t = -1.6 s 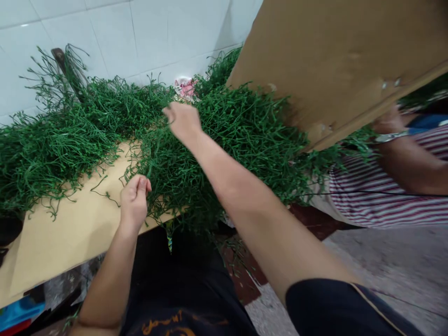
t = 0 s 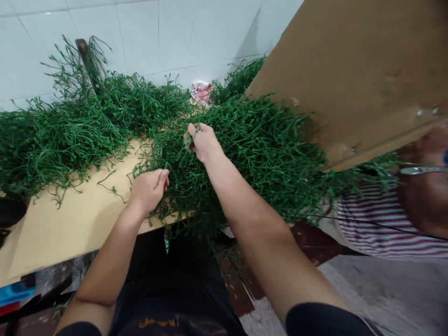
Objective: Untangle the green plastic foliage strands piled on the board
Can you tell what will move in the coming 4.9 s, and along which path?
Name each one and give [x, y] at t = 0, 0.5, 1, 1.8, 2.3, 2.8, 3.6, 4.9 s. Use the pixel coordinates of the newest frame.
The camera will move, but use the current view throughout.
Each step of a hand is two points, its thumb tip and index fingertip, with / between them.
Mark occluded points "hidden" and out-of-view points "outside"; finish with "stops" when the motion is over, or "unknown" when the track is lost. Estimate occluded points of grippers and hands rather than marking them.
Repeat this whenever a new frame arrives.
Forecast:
small tangle of green plastic strands: [192, 137] [177, 150] [203, 118] [197, 128] [199, 131] [184, 151] [124, 151] hidden
green plastic foliage strand: hidden hidden hidden [244, 133] [279, 121] hidden hidden hidden
left hand: [167, 172]/[166, 188] [167, 156]/[167, 166] [182, 175]/[178, 193] [164, 149]/[167, 154] [175, 158]/[172, 163] [175, 161]/[177, 172] [113, 129]/[129, 136] [74, 281]/[75, 287]
right hand: [185, 123]/[188, 129] [161, 130]/[172, 138] [191, 111]/[198, 117] [195, 107]/[187, 125] [202, 102]/[176, 124] [183, 122]/[185, 139] [169, 176]/[179, 186] [109, 198]/[108, 184]

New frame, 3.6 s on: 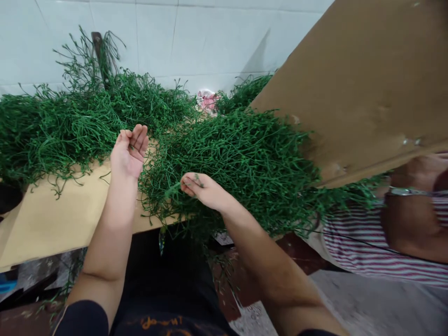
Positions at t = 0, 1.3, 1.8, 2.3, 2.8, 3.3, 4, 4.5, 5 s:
bunch of green plastic foliage strands: hidden hidden hidden hidden hidden hidden hidden [88, 90] [114, 92]
left hand: [126, 123]/[141, 132] [69, 272]/[69, 278] unknown
right hand: [178, 175]/[185, 187] [112, 192]/[112, 178] [154, 187]/[152, 186] [162, 184]/[160, 181] [150, 137]/[161, 124] [168, 100]/[167, 98] [94, 128]/[97, 117] [86, 72]/[92, 80] unknown

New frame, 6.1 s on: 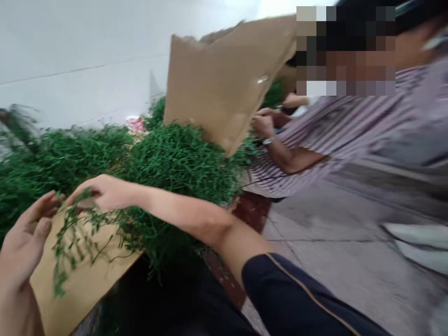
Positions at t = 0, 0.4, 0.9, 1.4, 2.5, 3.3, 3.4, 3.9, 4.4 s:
bunch of green plastic foliage strands: [77, 233] [101, 221] [112, 214] [108, 220] [99, 229] [86, 232] [89, 234] [102, 223] [104, 226]
left hand: [58, 216]/[53, 195] [90, 206]/[84, 202] [97, 207]/[101, 209] [97, 207]/[100, 215] [84, 211]/[88, 213] [73, 218]/[76, 225] [65, 220]/[70, 226] [91, 209]/[94, 212] [85, 211]/[91, 213]
right hand: [79, 209]/[76, 205] [103, 200]/[107, 202] [120, 189]/[121, 198] [115, 192]/[122, 202] [139, 176]/[144, 162] [109, 217]/[119, 228] [120, 196]/[127, 208] [109, 204]/[117, 203] [103, 214]/[111, 222]

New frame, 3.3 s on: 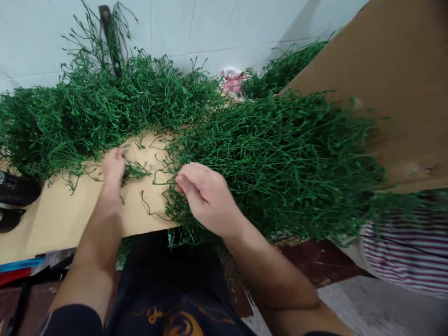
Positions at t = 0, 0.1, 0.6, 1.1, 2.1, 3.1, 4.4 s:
bunch of green plastic foliage strands: [133, 171] [134, 174] [153, 172] [154, 175] [151, 166] [133, 170] [153, 166]
left hand: [126, 153]/[127, 160] [120, 151]/[122, 158] [148, 152]/[149, 157] [139, 151]/[143, 156] [147, 147]/[144, 146] [126, 153]/[127, 159] [154, 147]/[150, 152]
right hand: [178, 172]/[183, 190] [209, 155]/[205, 173] [171, 156]/[177, 160] [164, 164]/[170, 177] [158, 153]/[160, 153] [193, 143]/[198, 160] [157, 147]/[159, 157]

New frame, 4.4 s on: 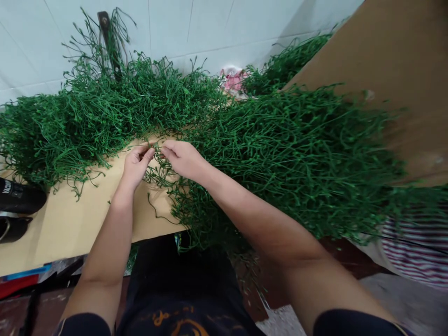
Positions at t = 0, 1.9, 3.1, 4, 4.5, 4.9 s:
bunch of green plastic foliage strands: [158, 168] [157, 176] [155, 178] [152, 182] [149, 184] [147, 186]
left hand: [158, 149]/[154, 155] [155, 143]/[153, 157] [150, 145]/[150, 156] [150, 150]/[148, 159] unknown
right hand: [161, 149]/[164, 159] [195, 146]/[198, 140] [161, 161]/[173, 166] [155, 161]/[155, 164] [172, 162]/[172, 168] [143, 169]/[148, 173]

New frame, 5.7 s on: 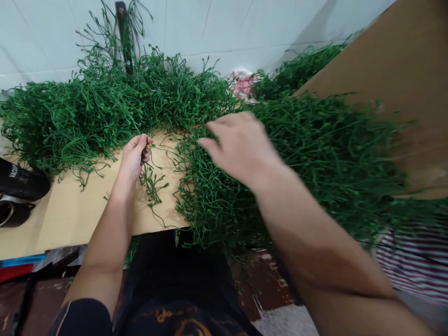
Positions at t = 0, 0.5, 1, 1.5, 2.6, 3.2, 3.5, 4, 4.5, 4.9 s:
bunch of green plastic foliage strands: [150, 179] [137, 177] [151, 169] [154, 157] [152, 153] [149, 155] [146, 157] [142, 157] stops
left hand: [148, 130]/[148, 143] [125, 133]/[129, 146] [128, 130]/[137, 136] [133, 128]/[144, 133] [140, 145]/[140, 137] [135, 145]/[135, 142] [133, 146]/[134, 145] unknown
right hand: [198, 143]/[206, 138] [154, 184]/[155, 187] [156, 165]/[159, 159] [160, 142]/[164, 147] [150, 157]/[155, 160] [162, 147]/[162, 150] [160, 148]/[161, 155] [154, 156]/[159, 165] [203, 150]/[208, 139] [144, 168]/[149, 162]

